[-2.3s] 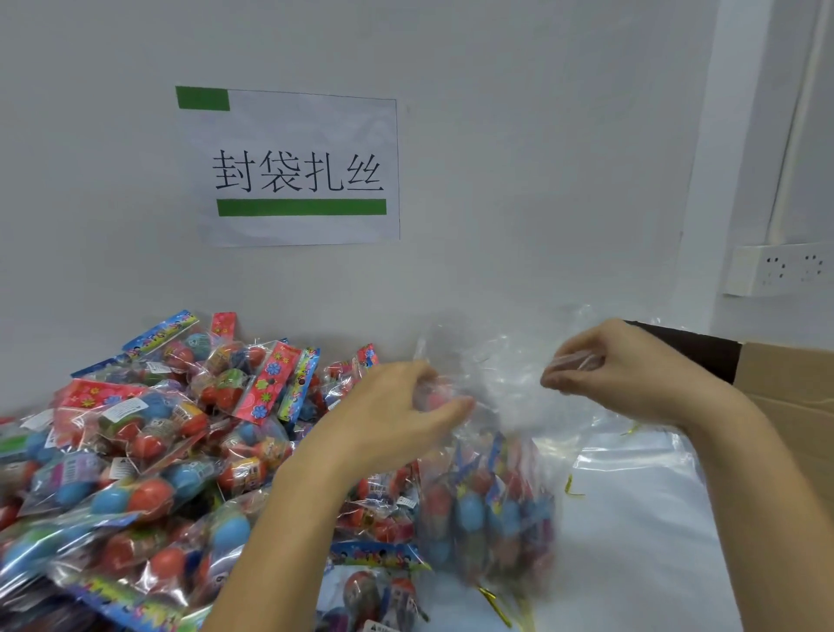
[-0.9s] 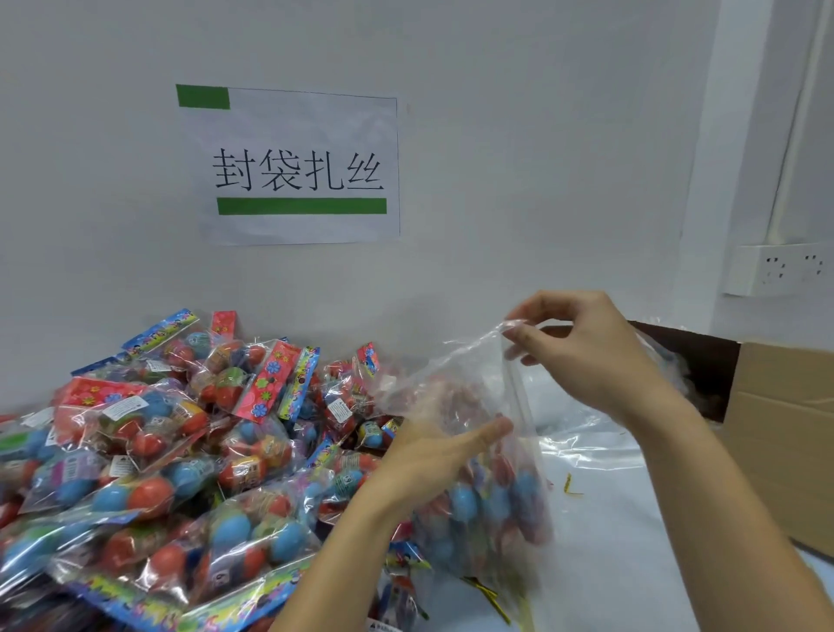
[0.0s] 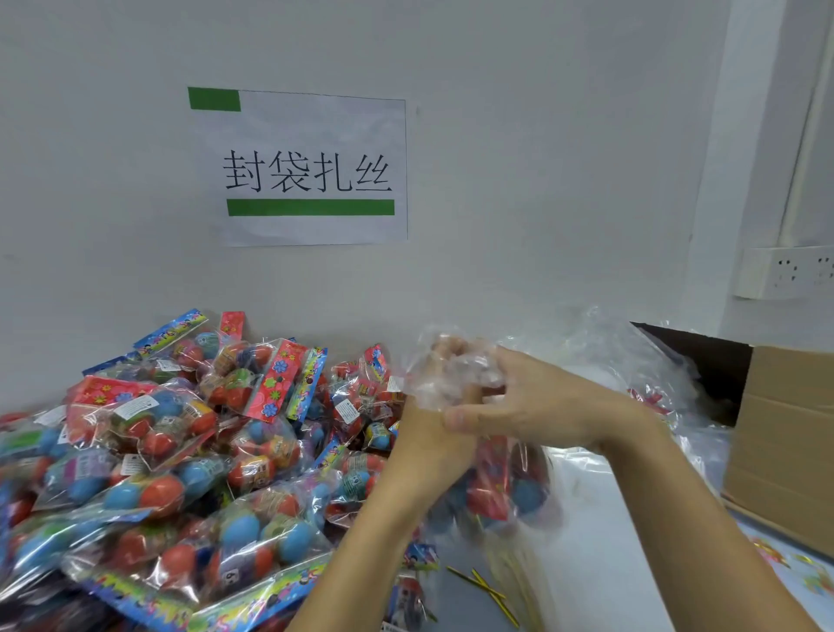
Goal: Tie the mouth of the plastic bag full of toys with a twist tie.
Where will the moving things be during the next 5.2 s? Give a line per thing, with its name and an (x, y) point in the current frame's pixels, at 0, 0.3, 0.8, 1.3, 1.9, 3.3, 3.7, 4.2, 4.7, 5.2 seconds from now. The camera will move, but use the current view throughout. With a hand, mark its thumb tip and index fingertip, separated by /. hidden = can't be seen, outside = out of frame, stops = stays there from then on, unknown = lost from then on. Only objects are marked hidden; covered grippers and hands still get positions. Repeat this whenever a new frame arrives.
clear plastic bag of wrapped toy eggs: (493, 469) (494, 470) (503, 496) (515, 483) (493, 447) (508, 462) (505, 456) (488, 440) (488, 460) (485, 484)
left hand: (458, 404)/(480, 416) (453, 389)/(482, 391) (505, 433)/(502, 425) (517, 417)/(527, 423) (457, 373)/(479, 406) (487, 396)/(503, 404) (474, 375)/(487, 410) (456, 384)/(464, 394) (475, 383)/(475, 417) (496, 422)/(492, 386)
right hand: (436, 419)/(424, 370) (425, 387)/(414, 353) (481, 340)/(479, 351) (495, 325)/(491, 332) (506, 318)/(495, 358) (488, 359)/(485, 371) (477, 361)/(476, 375) (442, 365)/(494, 411) (466, 375)/(471, 381) (465, 374)/(467, 384)

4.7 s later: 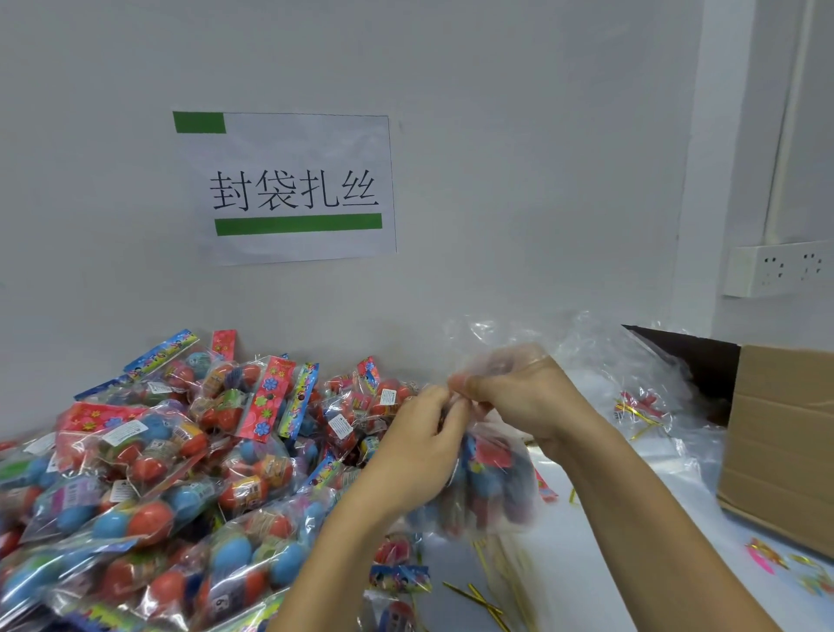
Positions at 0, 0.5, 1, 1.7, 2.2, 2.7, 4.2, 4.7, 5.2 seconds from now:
clear plastic bag of wrapped toy eggs: (480, 472) (476, 497) (462, 459) (448, 438) (457, 462) (441, 475) (479, 459) (481, 478) (477, 525)
left hand: (464, 394)/(464, 429) (485, 434)/(481, 397) (449, 387)/(460, 402) (384, 359)/(417, 363) (446, 369)/(456, 400) (412, 360)/(435, 390) (459, 388)/(467, 423) (477, 398)/(468, 443) (457, 426)/(467, 447)
right hand: (455, 386)/(460, 393) (453, 386)/(455, 396) (455, 376)/(456, 370) (497, 373)/(492, 381) (451, 377)/(465, 392) (423, 403)/(405, 390) (442, 386)/(462, 410) (450, 377)/(460, 392) (443, 398)/(438, 407)

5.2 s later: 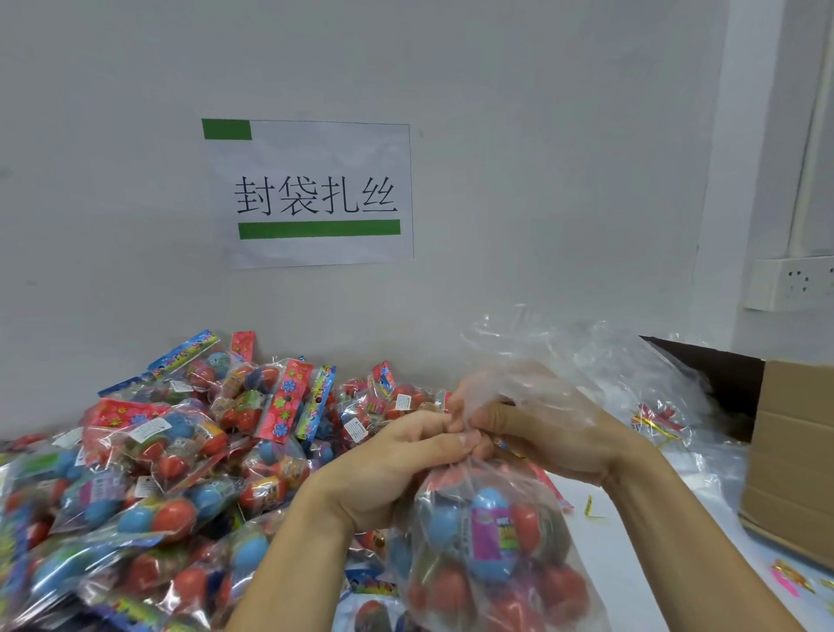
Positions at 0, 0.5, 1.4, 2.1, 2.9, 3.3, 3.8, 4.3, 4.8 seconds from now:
clear plastic bag of wrapped toy eggs: (498, 534) (494, 506) (497, 523) (501, 463) (502, 410) (457, 397) (510, 385) (454, 420) (480, 444)
left hand: (478, 435)/(489, 455) (495, 429)/(517, 437) (479, 429)/(513, 423) (463, 362)/(496, 394) (512, 456)/(480, 372) (428, 366)/(488, 408) (484, 449)/(460, 345) (425, 358)/(455, 372) (432, 375)/(421, 370)
right hand: (464, 406)/(459, 414) (483, 379)/(487, 403) (476, 419)/(462, 414) (487, 396)/(498, 415) (524, 345)/(528, 362) (484, 355)/(490, 367) (546, 320)/(541, 342) (473, 354)/(481, 378) (479, 362)/(490, 390)

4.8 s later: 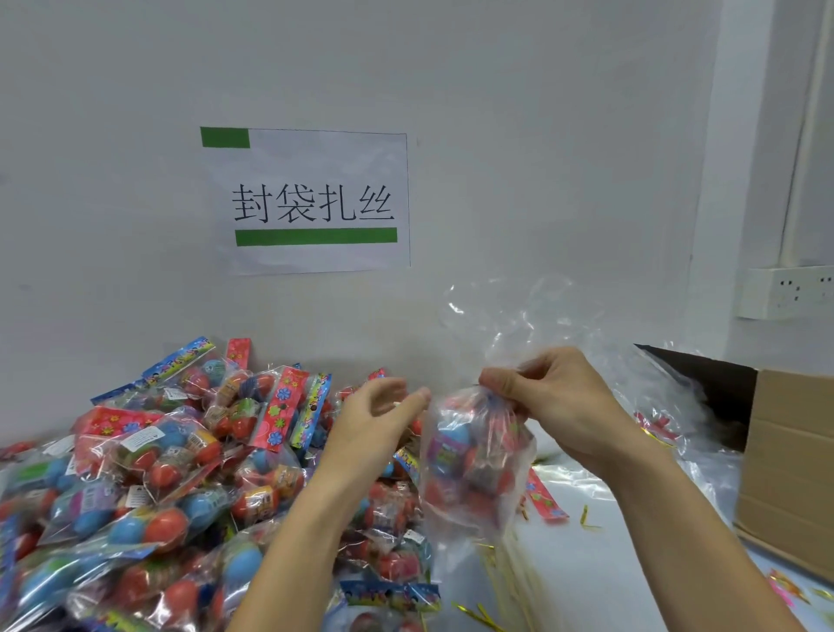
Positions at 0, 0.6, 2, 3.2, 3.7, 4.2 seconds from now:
clear plastic bag of wrapped toy eggs: (476, 453) (455, 492) (489, 438) (430, 493) (415, 457) (410, 447)
gold twist tie: (478, 620) (478, 620) (478, 620) (478, 620) (478, 620) (497, 623)
left hand: (427, 383)/(416, 379) (466, 413)/(480, 402) (425, 396)/(464, 410) (427, 388)/(432, 412) (369, 359)/(377, 384) (365, 348)/(370, 375)
right hand: (474, 372)/(486, 399) (455, 428)/(469, 435) (493, 366)/(495, 380) (409, 423)/(413, 418) (456, 395)/(455, 397) (469, 557)/(471, 533)

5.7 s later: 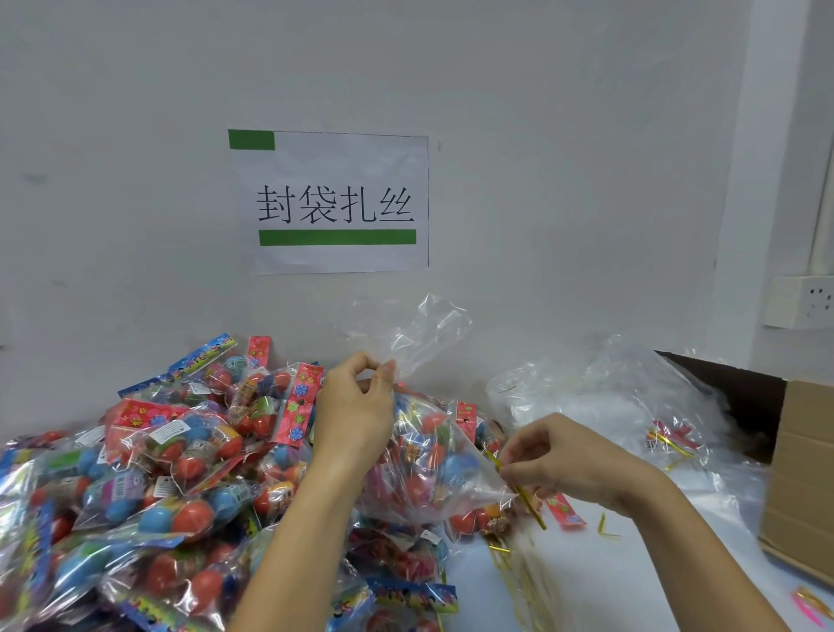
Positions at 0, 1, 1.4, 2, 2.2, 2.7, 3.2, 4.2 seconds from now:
clear plastic bag of wrapped toy eggs: (427, 453) (441, 460) (443, 464) (470, 481) (473, 482) (472, 476) (475, 474) (485, 475)
gold twist tie: (511, 480) (514, 452) (511, 442) (467, 418) (465, 415) (462, 406) (460, 402) (470, 396)
gold twist tie: (526, 502) (532, 491) (508, 550) stops
left hand: (385, 352)/(392, 382) (401, 358)/(404, 386) (403, 359)/(406, 386) (459, 382)/(449, 418) (463, 380)/(474, 400) (454, 372)/(468, 396) (458, 365)/(466, 394) (470, 358)/(473, 378)
right hand: (501, 474)/(500, 479) (511, 455)/(508, 446) (513, 452)/(512, 441) (471, 420)/(474, 400) (464, 416)/(469, 380) (466, 405)/(458, 354) (466, 399)/(466, 346) (474, 394)/(464, 396)

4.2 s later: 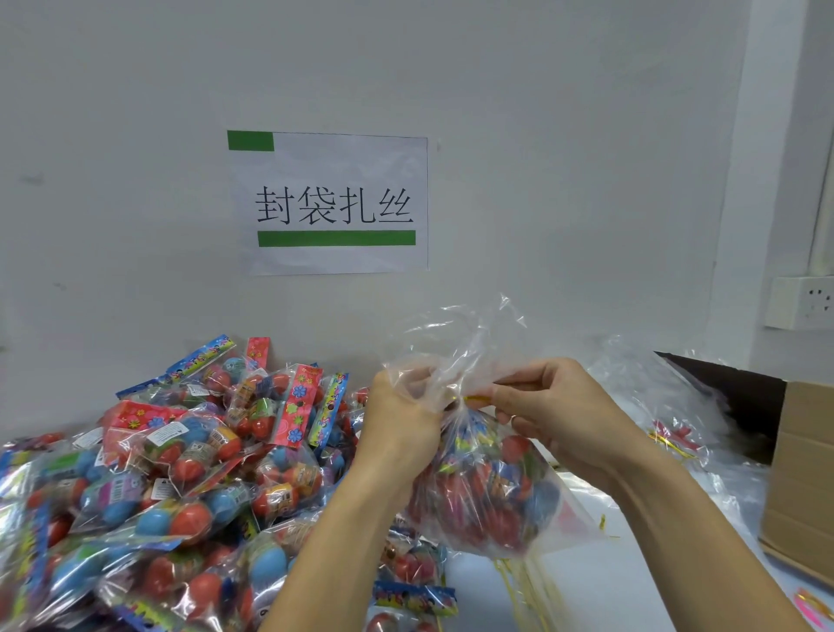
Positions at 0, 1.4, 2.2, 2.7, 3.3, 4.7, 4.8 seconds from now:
clear plastic bag of wrapped toy eggs: (485, 477) (490, 486) (500, 489) (506, 466) (503, 465) (504, 455) (504, 455)
gold twist tie: (469, 397) (457, 407) (467, 401) (474, 378) (485, 379) (474, 372) (475, 370)
left hand: (469, 359)/(473, 379) (472, 370)/(483, 383) (484, 373)/(480, 390) (491, 379)/(492, 393) (481, 380)/(491, 381) (481, 368)/(489, 390) (482, 368)/(487, 380)
right hand: (474, 395)/(464, 397) (462, 403)/(465, 418) (480, 397)/(474, 414) (490, 382)/(480, 398) (489, 381)/(476, 397) (492, 374)/(493, 391) (491, 374)/(492, 391)

